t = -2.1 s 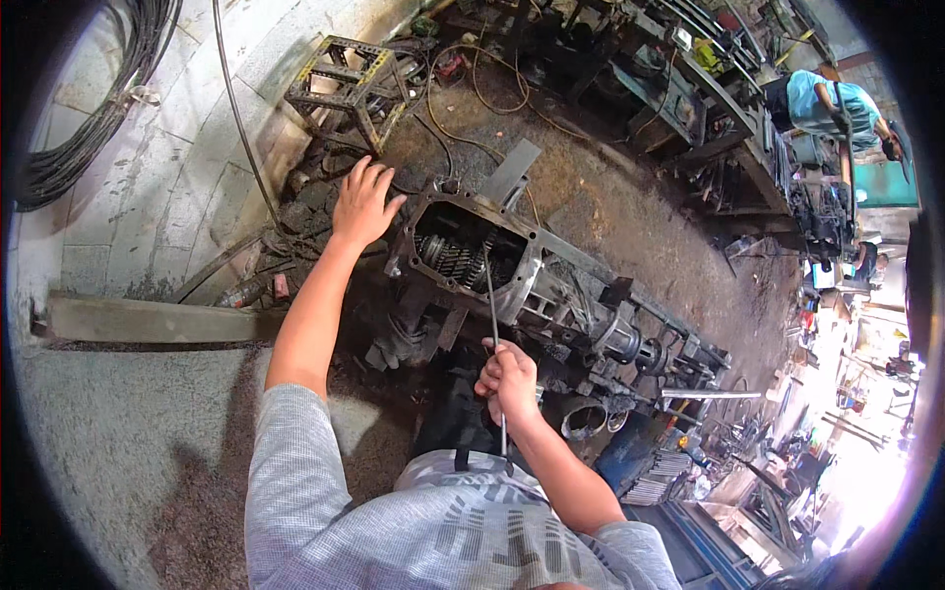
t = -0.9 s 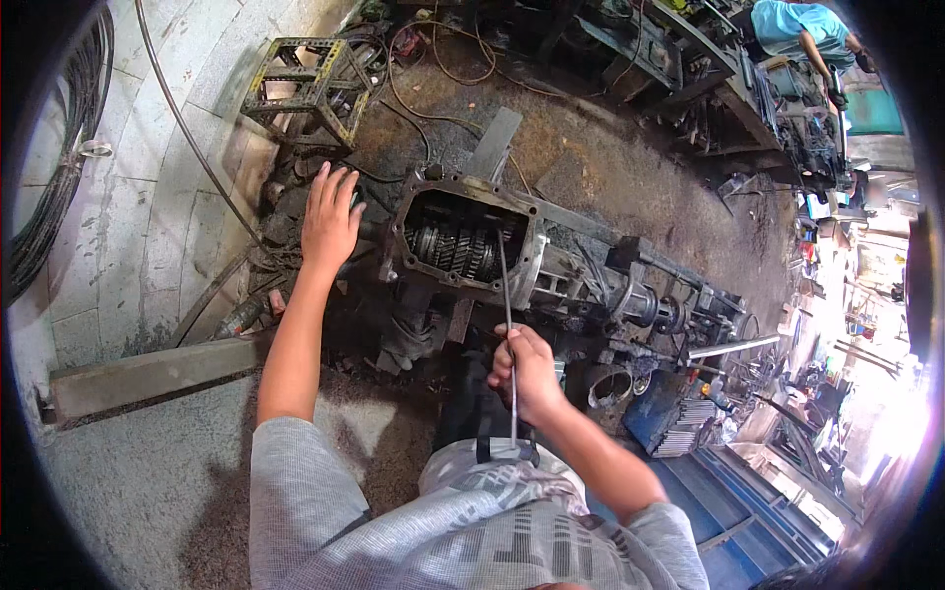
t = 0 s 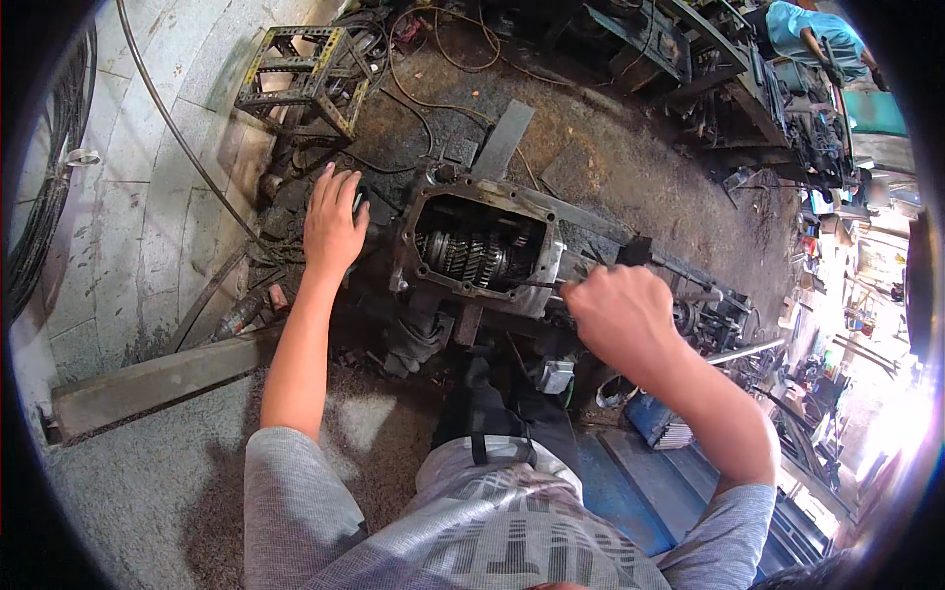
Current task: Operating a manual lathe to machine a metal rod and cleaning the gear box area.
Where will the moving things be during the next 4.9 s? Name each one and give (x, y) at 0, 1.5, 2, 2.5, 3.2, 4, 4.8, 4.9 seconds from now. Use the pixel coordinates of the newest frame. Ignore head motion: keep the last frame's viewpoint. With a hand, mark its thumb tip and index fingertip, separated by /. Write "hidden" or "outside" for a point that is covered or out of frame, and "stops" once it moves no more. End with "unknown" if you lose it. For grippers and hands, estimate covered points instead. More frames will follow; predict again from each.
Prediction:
thin steel shift rod: (558, 285) (636, 388) (639, 370) (619, 420) (603, 423) stops
green switch lever: hidden (586, 405) (586, 405) (585, 405) (583, 405) (606, 427) (617, 431) (629, 433)
long steel T-handle of the vise: (743, 351) (743, 351) (743, 351) (743, 351) (731, 338) (728, 329) (734, 333) (735, 334)
left hand: (362, 203)/(356, 173) (326, 220)/(318, 206) (447, 364)/(442, 350) (513, 384)/(510, 377) (542, 392)/(527, 389) (552, 390)/(551, 393) (556, 387)/(547, 382) (563, 383)/(555, 377)
right hand: (590, 310)/(590, 308) (626, 411)/(626, 388) (614, 370)/(604, 351) (611, 389)/(598, 366) (730, 337)/(732, 323) (726, 330)/(728, 315) (730, 332)/(733, 320) (730, 333)/(733, 323)

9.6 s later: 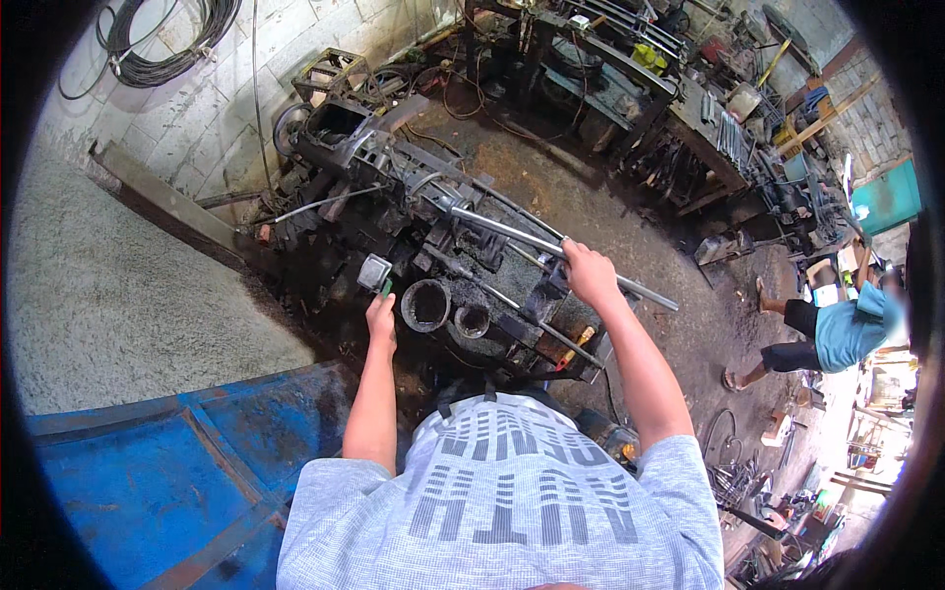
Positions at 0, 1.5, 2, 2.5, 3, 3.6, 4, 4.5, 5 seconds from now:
green switch lever: (385, 288) (383, 286) (386, 286) (385, 289) (384, 294) (382, 302) (380, 294) (375, 294) (371, 303)
long steel T-handle of the vise: (565, 254) (567, 258) (571, 259) (573, 261) (574, 261) (570, 264) (571, 263) (575, 269) (575, 271)
left hand: (390, 295)/(392, 289) (390, 289)/(391, 285) (390, 290)/(391, 287) (389, 297)/(389, 293) (384, 307)/(378, 311) (378, 319)/(376, 325) (373, 307)/(367, 311) (369, 301)/(362, 303) (368, 318)/(365, 320)
right hand: (567, 262)/(569, 250) (567, 267)/(571, 257) (571, 266)/(574, 260) (575, 270)/(575, 261) stops

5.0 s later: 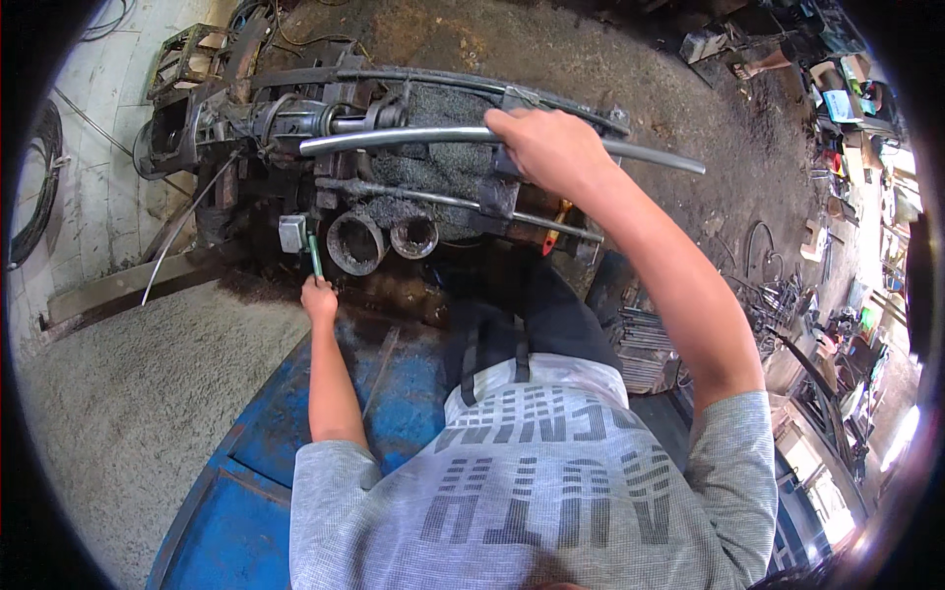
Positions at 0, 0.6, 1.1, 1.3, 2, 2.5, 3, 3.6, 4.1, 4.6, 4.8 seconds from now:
long steel T-handle of the vise: (505, 134) (526, 142) (589, 163) (595, 163) (599, 175) (512, 145) (627, 168) (613, 159) (646, 185) (614, 168) (633, 180)
metal rod with threaded end: (428, 151) (428, 151) (428, 151) (428, 151) (428, 151) (428, 151) (428, 151) (603, 170) (686, 194) (839, 294) (866, 375)
left hand: (320, 274)/(320, 275) (335, 289)/(330, 292) (501, 172)/(477, 144) (485, 173)/(452, 159) (534, 243)/(495, 250) (607, 302)/(590, 293) (630, 221)/(644, 178) (563, 218)/(554, 185) (699, 274)/(706, 239) (633, 213)/(652, 187) (619, 285)/(631, 270)
right hand: (516, 137)/(504, 129) (569, 156)/(562, 141) (615, 178)/(612, 158) (668, 157)/(675, 166) (667, 104)/(673, 105) (517, 162)/(493, 142) (671, 216)/(670, 192) (582, 172)/(579, 176) (662, 188)/(657, 185) (765, 241)/(763, 236) (785, 262)/(783, 257)

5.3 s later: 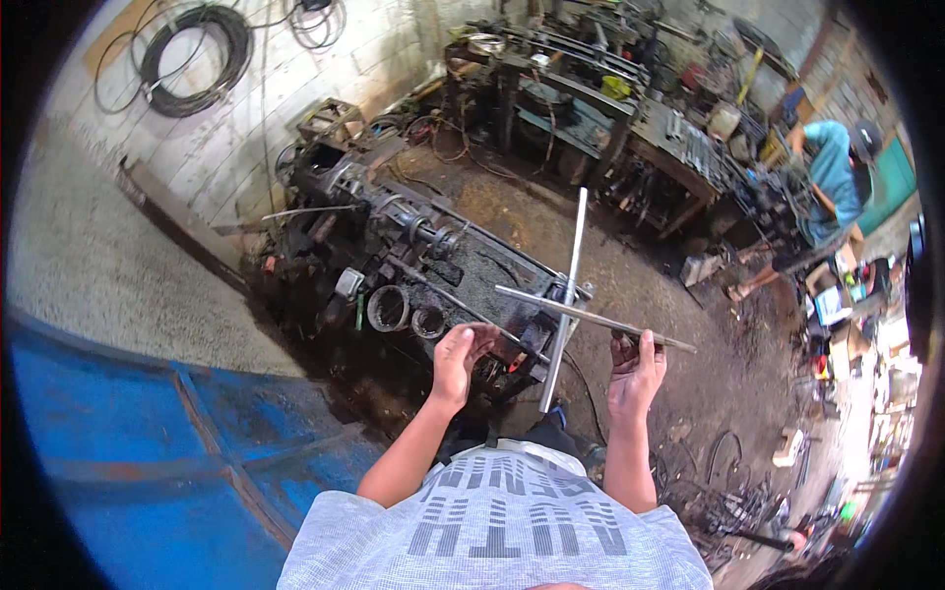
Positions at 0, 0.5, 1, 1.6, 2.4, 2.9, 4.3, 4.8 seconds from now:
metal rod with threaded end: (598, 319) (548, 276) (536, 249) (534, 258) (588, 322) (632, 327) (591, 322) (551, 310)
left hand: (464, 330)/(487, 327) (372, 275)/(436, 225) unknown
right hand: (650, 336)/(649, 332) (624, 272)/(620, 269) (614, 240)/(610, 236) (610, 249)/(606, 244) (568, 326)/(560, 305) (613, 350)/(607, 339) (579, 344)/(574, 343) (581, 339)/(586, 336)

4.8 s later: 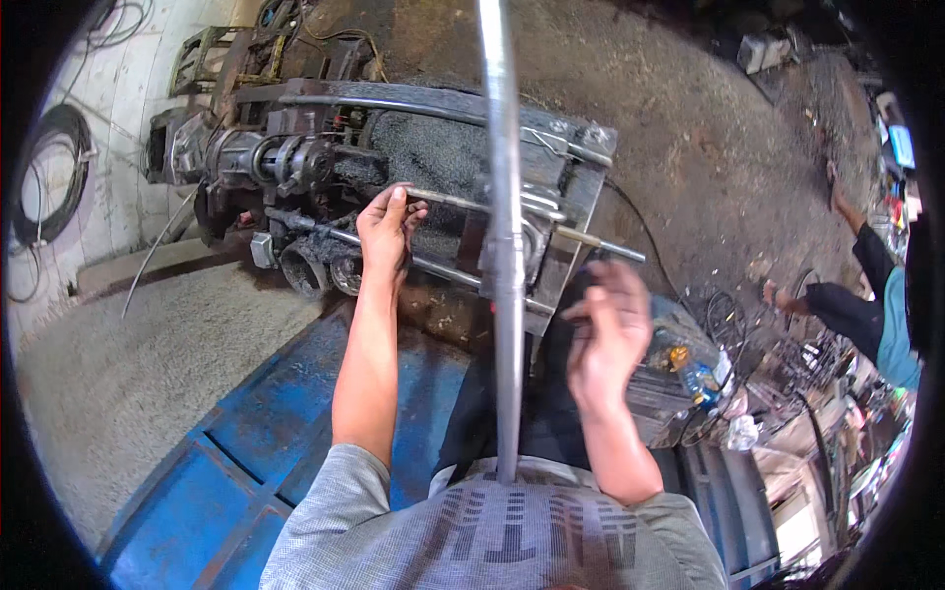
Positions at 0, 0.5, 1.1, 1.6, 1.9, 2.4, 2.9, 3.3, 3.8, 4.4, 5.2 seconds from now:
long steel T-handle of the vise: (506, 236) (550, 238) (533, 205) (526, 259) (499, 177) (496, 263) (521, 171) (500, 274) (522, 264) (520, 218) (496, 192)
metal rod with threaded end: (524, 218) (514, 204) (517, 202) (515, 198) (509, 195) (517, 195) (512, 186) (518, 185) (511, 186) (500, 205) (500, 205)
left hand: (398, 188)/(411, 183) (400, 178)/(414, 174) (401, 173)/(416, 170) (403, 174)/(416, 169) (403, 170)/(417, 167) (411, 167)/(424, 163) (409, 154)/(424, 151) (414, 156)/(427, 152) (400, 164)/(413, 156) (385, 287)/(373, 289) (333, 218)/(327, 219)
right hand: (595, 283)/(609, 256) (527, 92)/(529, 67) (598, 416)/(614, 368) (699, 170)/(694, 147) (645, 332)/(667, 327) (429, 345)/(437, 341) (616, 354)/(639, 334) (458, 382)/(459, 353) (688, 197)/(680, 142) (702, 144)/(708, 129) (699, 200)/(699, 185)

